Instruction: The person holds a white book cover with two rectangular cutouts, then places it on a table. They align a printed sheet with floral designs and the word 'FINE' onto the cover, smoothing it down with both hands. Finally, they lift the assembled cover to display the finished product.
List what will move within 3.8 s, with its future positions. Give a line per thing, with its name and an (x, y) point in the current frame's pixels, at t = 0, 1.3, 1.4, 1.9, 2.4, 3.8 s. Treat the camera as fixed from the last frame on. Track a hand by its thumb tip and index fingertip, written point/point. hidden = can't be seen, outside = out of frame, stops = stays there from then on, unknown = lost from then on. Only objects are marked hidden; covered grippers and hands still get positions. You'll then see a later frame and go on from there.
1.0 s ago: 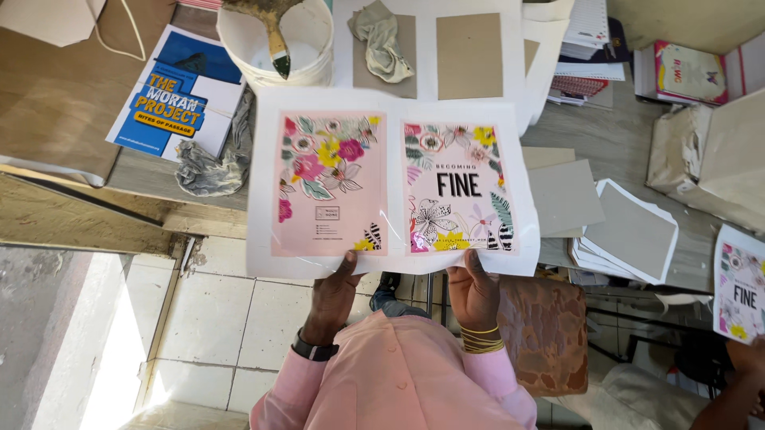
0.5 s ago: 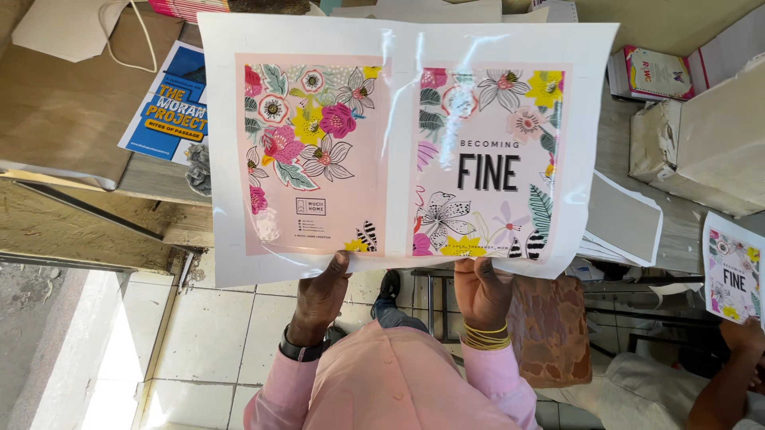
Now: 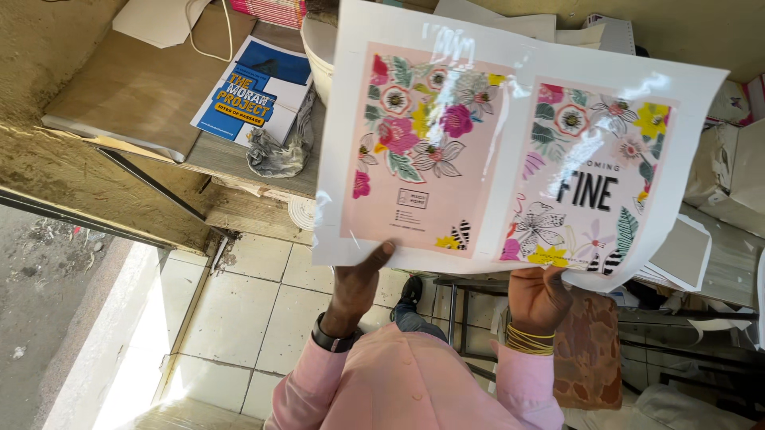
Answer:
floral 'Becoming Fine' printed cover sheet: (508, 161) (672, 177) (679, 179) (696, 192) (685, 174) (655, 171)
left hand: (396, 248)/(390, 216) (554, 237)/(539, 191) (563, 236)/(550, 192) (619, 239)/(612, 206) (605, 217)/(605, 195) (579, 203)/(580, 186)
right hand: (559, 270)/(576, 245) (685, 297)/(693, 270) (692, 298)/(699, 272) (705, 306)/(713, 282) (699, 291)/(707, 270) (655, 285)/(667, 268)

